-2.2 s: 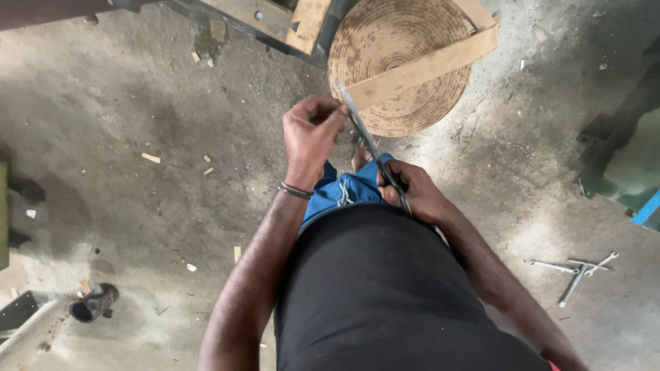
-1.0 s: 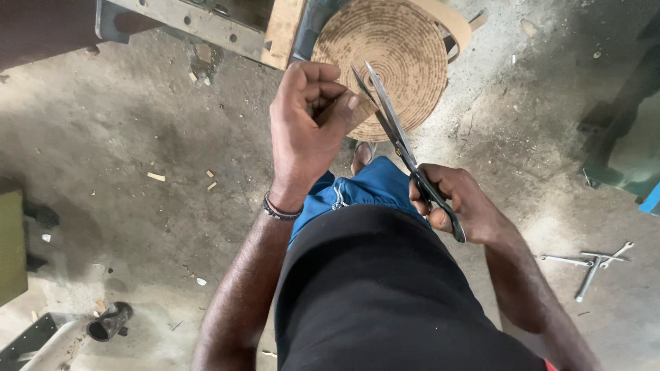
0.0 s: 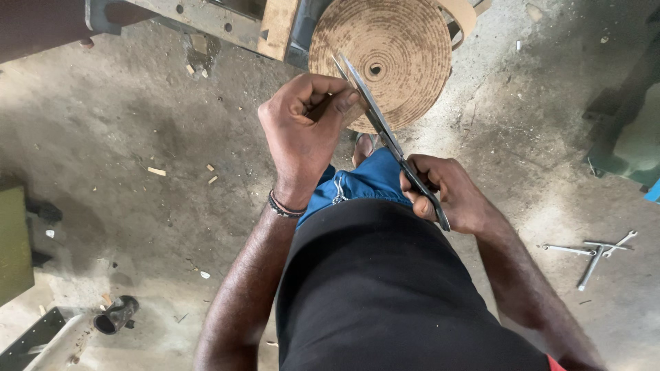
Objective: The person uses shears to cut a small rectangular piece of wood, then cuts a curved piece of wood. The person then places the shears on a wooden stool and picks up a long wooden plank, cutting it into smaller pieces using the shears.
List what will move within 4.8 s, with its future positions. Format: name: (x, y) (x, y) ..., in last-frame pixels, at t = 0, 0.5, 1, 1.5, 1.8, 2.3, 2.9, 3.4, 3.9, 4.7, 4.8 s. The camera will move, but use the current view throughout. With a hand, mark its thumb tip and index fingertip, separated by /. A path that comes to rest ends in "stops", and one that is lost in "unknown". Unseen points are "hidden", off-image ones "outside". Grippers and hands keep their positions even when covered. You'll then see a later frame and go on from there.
large black-handled shears: (394, 148) (400, 149) (408, 157) (417, 182) (415, 190) (447, 193) (465, 213) (458, 214) (458, 219) (449, 221) (448, 220)
short tan cork strip: (340, 105) (350, 109) (362, 126) (374, 162) (371, 167) (334, 149) (360, 192) (367, 195) stops
left hand: (349, 89)/(344, 89) (367, 126)/(353, 87) (376, 140)/(362, 106) (384, 173)/(361, 153) (388, 180)/(361, 164) (349, 167)/(322, 122) (386, 217)/(388, 163) (394, 215)/(395, 168) (391, 219)/(395, 173) (392, 225)/(387, 176) (390, 225)/(385, 178)
right hand: (420, 209)/(408, 191) (419, 211)/(420, 197) (426, 225)/(425, 200) (421, 269)/(461, 229) (423, 275)/(462, 233) (495, 272)/(467, 227) (550, 291)/(514, 248) (530, 302)/(508, 249) (531, 309)/(514, 254) (516, 305)/(508, 263) (518, 306)/(508, 264)

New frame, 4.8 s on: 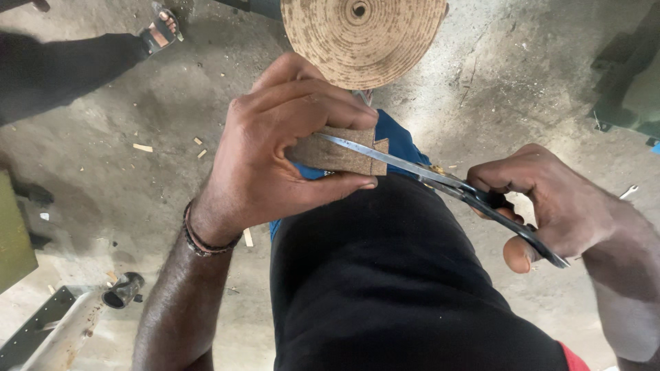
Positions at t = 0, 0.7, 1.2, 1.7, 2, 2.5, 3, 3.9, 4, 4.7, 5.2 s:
large black-handled shears: (441, 179) (447, 190) (444, 193) (445, 195) (444, 195) (443, 196) (447, 192) (501, 59) (502, 35) (439, 29) (439, 33)
short tan cork strip: (338, 154) (349, 175) (351, 182) (350, 187) (348, 188) (349, 187) (354, 182) (322, 142) (350, 144) (371, 166) (362, 161)
left hand: (371, 186)/(362, 129) (380, 196)/(377, 146) (383, 203)/(375, 158) (381, 209)/(375, 163) (376, 210)/(370, 165) (381, 206)/(372, 165) (386, 205)/(378, 160) (359, 152)/(321, 106) (383, 159)/(348, 113) (408, 205)/(376, 141) (393, 187)/(373, 128)
right hand: (518, 270)/(508, 224) (530, 279)/(518, 230) (518, 286)/(508, 232) (521, 286)/(517, 236) (520, 279)/(518, 233) (529, 285)/(506, 233) (535, 279)/(525, 228) (488, 154)/(491, 125) (452, 152)/(460, 123) (410, 168)/(425, 137) (410, 168)/(410, 131)

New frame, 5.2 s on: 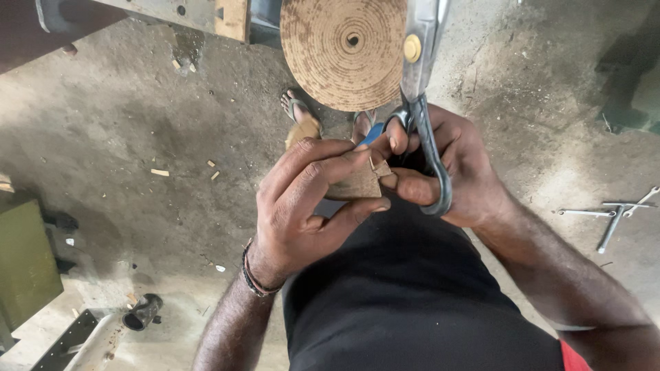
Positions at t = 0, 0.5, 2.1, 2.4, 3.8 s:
large black-handled shears: (415, 67) (390, 92) hidden hidden (372, 4)
short tan cork strip: (356, 181) (359, 175) (48, 161) outside outside
left hand: (387, 204)/(363, 152) (367, 186)/(352, 158) outside/(2, 139) outside outside
right hand: (399, 186)/(400, 152) (377, 186)/(379, 161) unknown

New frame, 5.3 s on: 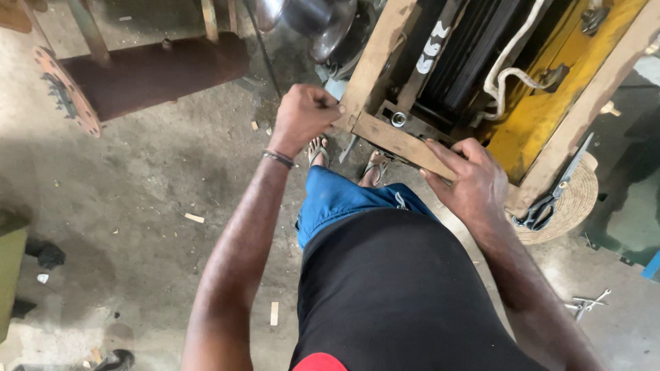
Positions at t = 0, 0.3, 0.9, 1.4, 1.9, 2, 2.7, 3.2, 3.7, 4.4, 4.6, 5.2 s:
short tan cork strip: (407, 147) (410, 151) (433, 162) (403, 157) (402, 159) (403, 157) (402, 161) (407, 161) (405, 161) (412, 164) stops
left hand: (340, 113)/(332, 116) (353, 124)/(336, 112) (453, 191)/(470, 157) (490, 205)/(515, 183) (490, 205)/(514, 185) (490, 206)/(514, 185) (492, 200)/(518, 190) (497, 204)/(525, 189) (508, 199)/(527, 188) (394, 131)/(393, 109) (343, 116)/(332, 100) (362, 129)/(345, 104)
right hand: (422, 175)/(430, 143) (419, 175)/(428, 144) (494, 199)/(520, 183) (519, 207)/(530, 201) (522, 205)/(530, 198) (519, 206)/(527, 200) (512, 201)/(524, 203) (522, 208)/(532, 199) (508, 204)/(512, 198) (514, 200)/(515, 199) (511, 200)/(512, 201) (519, 206)/(519, 199)

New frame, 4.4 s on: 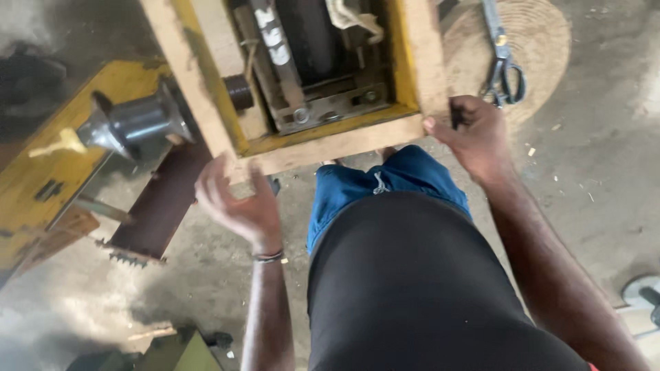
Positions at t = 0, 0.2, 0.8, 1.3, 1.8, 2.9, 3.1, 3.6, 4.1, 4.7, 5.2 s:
large black-handled shears: (501, 46) (501, 46) (501, 46) (501, 46) (501, 46) (501, 46) (501, 46) (501, 46) (500, 44) (501, 50) (468, 170)
left hand: (257, 165)/(232, 156) (222, 178)/(207, 172) (246, 174)/(216, 169) (260, 169)/(218, 166) (259, 170)/(219, 171) (264, 166)/(216, 169) (263, 165)/(218, 168) (262, 164)/(212, 172) (403, 172)/(395, 145) (288, 264)/(279, 258) (274, 307)/(277, 305)
right hand: (427, 121)/(435, 115) (427, 122)/(436, 117) (438, 122)/(441, 110) (415, 132)/(442, 120) (427, 125)/(448, 121) (427, 126)/(450, 116) (432, 122)/(450, 118) (440, 124)/(456, 115) (484, 105)/(512, 83) (490, 98)/(512, 77) (479, 170)/(477, 177)

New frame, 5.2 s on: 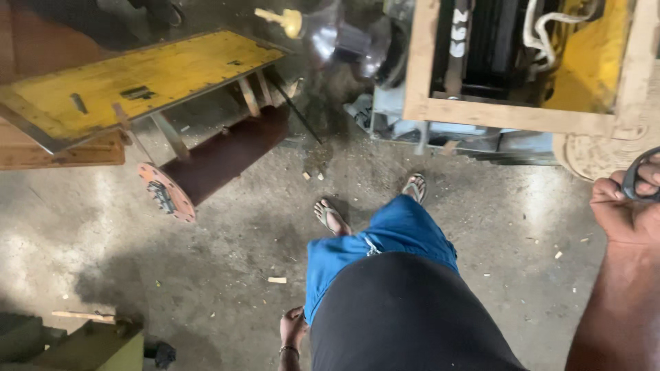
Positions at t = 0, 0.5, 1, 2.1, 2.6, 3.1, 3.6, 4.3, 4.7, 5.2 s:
large black-handled shears: (643, 175) (527, 69) outside outside outside outside outside outside outside outside
left hand: (312, 298)/(311, 299) (259, 162)/(254, 156) (231, 42)/(232, 37) outside outside outside outside outside outside outside
right hand: (659, 176)/(659, 180) (487, 132)/(492, 133) outside outside outside (331, 7)/(347, 26) outside outside outside outside

